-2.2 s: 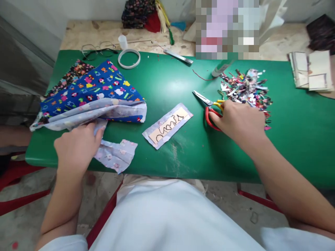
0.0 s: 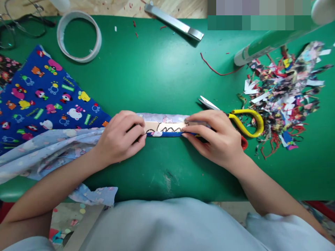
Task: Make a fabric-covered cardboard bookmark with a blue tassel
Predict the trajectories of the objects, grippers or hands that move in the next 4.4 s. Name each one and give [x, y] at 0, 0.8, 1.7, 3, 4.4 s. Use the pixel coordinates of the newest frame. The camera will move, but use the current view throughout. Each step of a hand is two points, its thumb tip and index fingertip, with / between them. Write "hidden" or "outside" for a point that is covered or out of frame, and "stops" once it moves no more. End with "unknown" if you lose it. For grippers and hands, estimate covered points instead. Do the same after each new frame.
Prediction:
small rectangular fabric piece: [166, 124] [166, 129] [166, 129] [163, 130] [162, 123]
left hand: [143, 132]/[142, 134] [145, 131]/[156, 124] [145, 131]/[148, 126] [143, 132]/[144, 118] [135, 131]/[136, 122]
right hand: [185, 132]/[184, 128] [182, 131]/[182, 125] [187, 129]/[190, 131] [183, 132]/[181, 124] [187, 131]/[187, 122]

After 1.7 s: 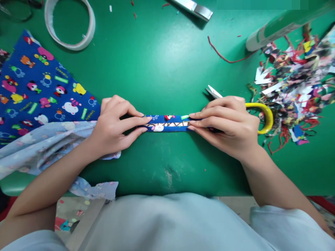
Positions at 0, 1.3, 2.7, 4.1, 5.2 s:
small rectangular fabric piece: [167, 123] [166, 123] [165, 117] stops
cardboard strip with bear print: [170, 125] [167, 121] stops
left hand: [146, 126]/[149, 120] [143, 126]/[144, 112] [135, 126]/[136, 116] [131, 116]/[130, 107] [136, 118]/[134, 117]
right hand: [190, 124]/[194, 125] [186, 126]/[184, 117] [191, 126]/[191, 115] [191, 124]/[192, 120] [192, 124]/[192, 119]

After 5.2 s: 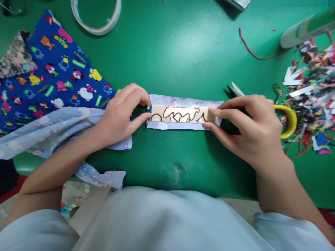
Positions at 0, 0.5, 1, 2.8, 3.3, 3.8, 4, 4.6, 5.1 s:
cardboard strip with bear print: [182, 115] [181, 115] [180, 115] [185, 128] [184, 129] [180, 133] [173, 132] [166, 133] [178, 133]
green and white glue bottle: [311, 28] [311, 28] [311, 28] [311, 28] [286, 65] [252, 114] [207, 136] [191, 142] [271, 132]
left hand: [151, 110]/[149, 109] [154, 117]/[158, 110] [156, 119]/[154, 108] [148, 131]/[158, 131] [148, 129]/[161, 131] [149, 134]/[161, 137] [150, 137]/[159, 139] [150, 148]/[158, 135] [148, 155]/[157, 140]

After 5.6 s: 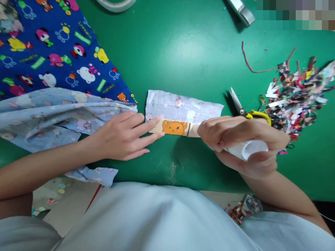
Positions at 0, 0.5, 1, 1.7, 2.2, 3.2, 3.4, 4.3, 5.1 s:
green and white glue bottle: [236, 143] [240, 141] [232, 141] [237, 151] [254, 157] [249, 152] [257, 141] [246, 147] [224, 140]
right hand: [259, 163]/[225, 157] [257, 144]/[234, 153] [245, 147]/[228, 152] [251, 160]/[230, 163] [290, 163]/[258, 174] [274, 159]/[246, 165] [289, 142]/[258, 154] [263, 148]/[242, 153] [230, 146]/[221, 151]

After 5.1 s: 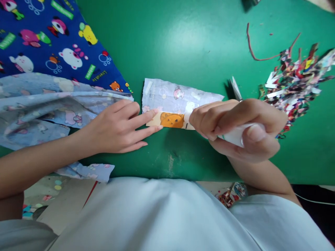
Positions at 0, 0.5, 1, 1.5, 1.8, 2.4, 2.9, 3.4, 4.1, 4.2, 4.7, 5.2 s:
cardboard strip with bear print: [177, 121] [177, 120] [177, 120] [175, 121] [173, 122] [151, 119] [147, 117] [145, 116] [149, 117] [149, 117] stops
green and white glue bottle: [229, 131] [220, 145] [218, 149] [221, 134] [204, 120] [160, 145] [152, 147] [147, 143] [144, 144] [145, 147] [159, 152] [145, 136]
left hand: [147, 140]/[156, 127] [146, 141]/[157, 127] [141, 142]/[152, 127] [144, 140]/[150, 126] [143, 141]/[152, 125] [137, 141]/[148, 124] [134, 135]/[140, 124] [132, 135]/[140, 125] [127, 131]/[139, 120] [127, 131]/[141, 119] [127, 133]/[143, 127] [128, 131]/[142, 123]
right hand: [238, 137]/[225, 142] [230, 155]/[214, 157] [227, 162]/[213, 162] [241, 134]/[221, 142] unknown

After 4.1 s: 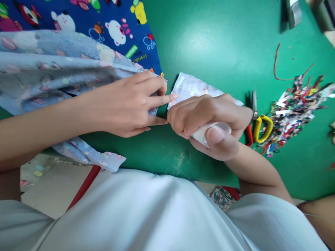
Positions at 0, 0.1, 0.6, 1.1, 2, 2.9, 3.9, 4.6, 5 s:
cardboard strip with bear print: [177, 111] [177, 111] [180, 112] [180, 112] [179, 112] [177, 113] [197, 120] [201, 119] [202, 119]
green and white glue bottle: [202, 132] [200, 136] [212, 143] [211, 124] [210, 144] [224, 125] [249, 125] [272, 138] [276, 137]
left hand: [154, 121]/[163, 113] [155, 121]/[165, 112] [151, 124]/[166, 121] [154, 122]/[166, 117] [158, 124]/[165, 114] [158, 129]/[172, 115] [155, 131]/[170, 119] stops
right hand: [201, 130]/[188, 138] [199, 133]/[187, 141] [216, 145]/[204, 151] [217, 122]/[202, 130] [216, 147]/[201, 151] [232, 124]/[212, 131] [264, 122]/[243, 129] [291, 136]/[264, 142] [290, 134]/[262, 140]

